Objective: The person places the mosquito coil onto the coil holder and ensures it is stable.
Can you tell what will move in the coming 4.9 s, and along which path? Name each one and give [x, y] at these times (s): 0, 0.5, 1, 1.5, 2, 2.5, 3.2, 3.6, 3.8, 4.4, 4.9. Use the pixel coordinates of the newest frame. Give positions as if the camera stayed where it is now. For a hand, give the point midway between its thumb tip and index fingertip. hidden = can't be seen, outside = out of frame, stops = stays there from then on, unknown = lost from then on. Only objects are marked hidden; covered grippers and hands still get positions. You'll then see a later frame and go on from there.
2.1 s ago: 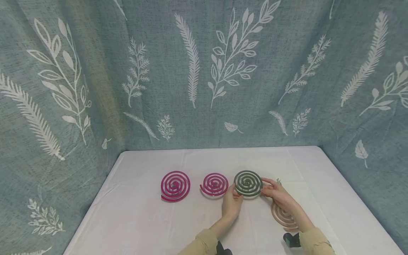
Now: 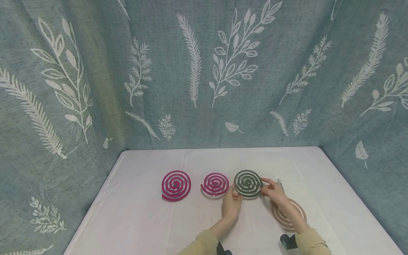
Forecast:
left hand: [229, 188] [229, 187] [229, 188] [229, 188] [228, 189] [229, 191] [239, 185] [250, 191] [256, 198] [261, 210] [262, 208]
right hand: [251, 182] [251, 182] [251, 182] [251, 182] [251, 182] [253, 182] [259, 182] [269, 186] [276, 191] [287, 201] [288, 203]

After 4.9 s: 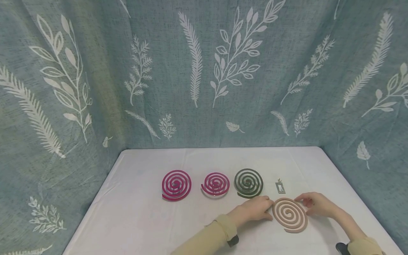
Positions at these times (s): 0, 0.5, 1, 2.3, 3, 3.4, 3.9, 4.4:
tan mosquito coil: [289, 214] [290, 214] [289, 214] [289, 200] [287, 188] [286, 184] [284, 179] [283, 181]
left hand: [263, 210] [265, 210] [264, 208] [265, 191] [262, 180] [260, 177] [263, 179] [262, 181]
right hand: [289, 205] [289, 205] [289, 206] [288, 195] [290, 185] [287, 183] stops

